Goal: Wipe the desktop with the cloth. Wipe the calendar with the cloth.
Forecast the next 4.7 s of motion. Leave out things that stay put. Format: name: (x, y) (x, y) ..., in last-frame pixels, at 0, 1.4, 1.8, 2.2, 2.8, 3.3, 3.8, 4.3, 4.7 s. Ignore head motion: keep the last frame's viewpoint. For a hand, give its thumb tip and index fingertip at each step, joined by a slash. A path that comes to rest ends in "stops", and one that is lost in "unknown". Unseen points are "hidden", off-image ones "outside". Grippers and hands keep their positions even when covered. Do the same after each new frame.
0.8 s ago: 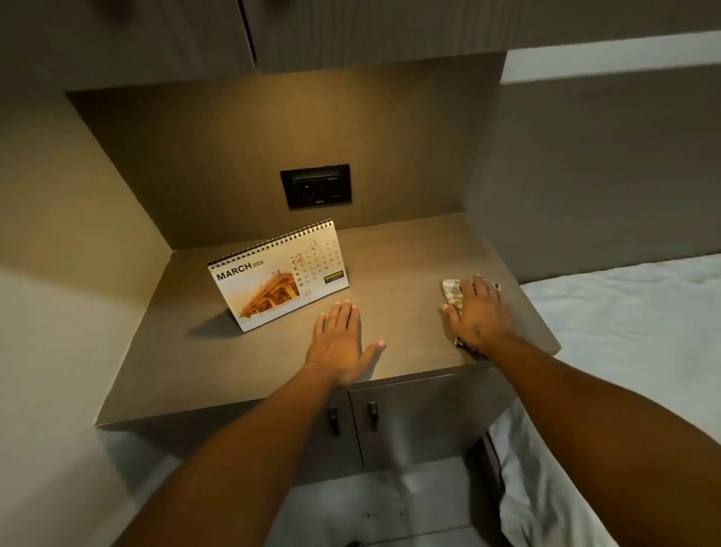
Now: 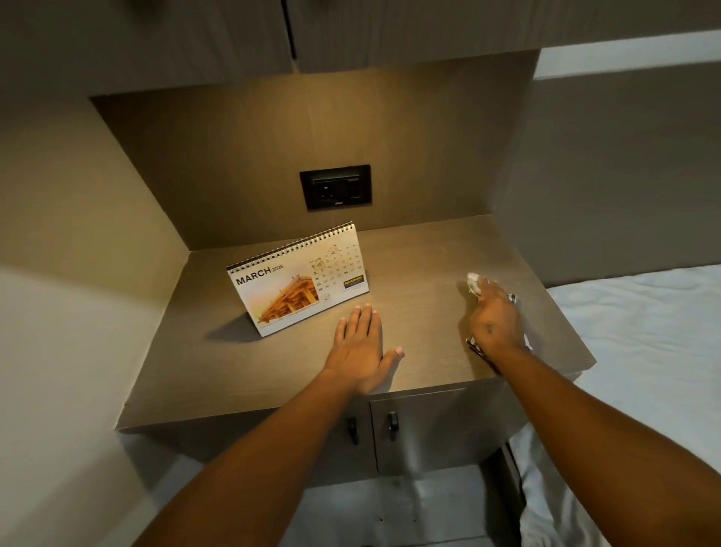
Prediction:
blue and white checkered cloth: (491, 314) (259, 270) (232, 285) (250, 276) (251, 279) (244, 272) (251, 280) (258, 288) (290, 246)
left hand: (401, 345)/(375, 309) (295, 253)/(301, 234) stops
right hand: (483, 302)/(482, 278) (340, 259)/(353, 240) (298, 284)/(312, 262) (314, 275)/(328, 253) (306, 273)/(317, 255) (308, 269)/(319, 249) (307, 278)/(320, 264) (279, 294)/(301, 278) (334, 248)/(355, 240)

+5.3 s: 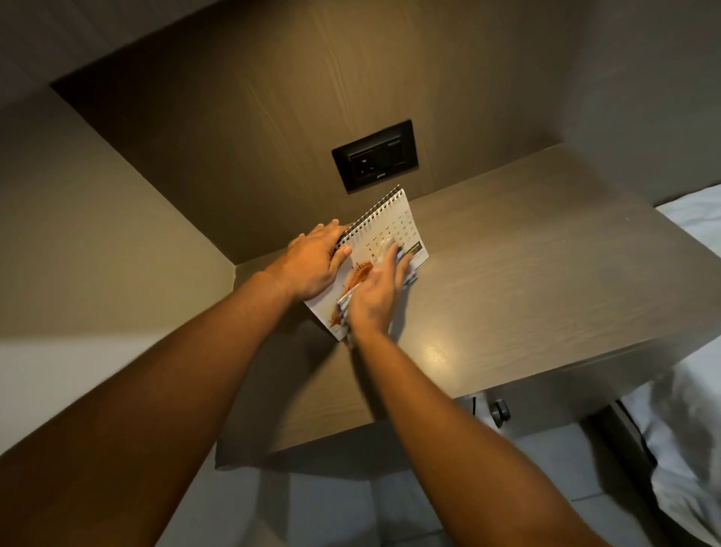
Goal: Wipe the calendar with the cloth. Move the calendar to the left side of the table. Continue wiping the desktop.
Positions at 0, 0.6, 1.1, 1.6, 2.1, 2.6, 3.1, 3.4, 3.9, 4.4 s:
white spiral-bound desk calendar: (366, 263) (368, 257) (367, 265) (371, 267) (340, 278) (273, 283) (264, 285) stops
blue and white checkered cloth: (363, 291) (354, 292) (441, 306) (503, 325) (412, 327) (412, 327) (412, 327) (491, 321) (663, 290) (645, 302)
left hand: (349, 249)/(348, 225) (350, 248)/(348, 223) (350, 249)/(350, 226) (350, 236)/(335, 201) (267, 261)/(279, 295) (192, 260)/(206, 282) (305, 276)/(262, 265) (434, 314)/(407, 291) (444, 310)/(410, 285) (448, 312)/(410, 286)
right hand: (376, 268)/(396, 243) (361, 270)/(380, 244) (447, 261)/(442, 231) (455, 278)/(463, 256) (355, 191)/(378, 218) (286, 215)/(316, 237) (388, 250)/(414, 243) (450, 293)/(458, 267) (578, 261)/(563, 246) (541, 274)/(562, 247)

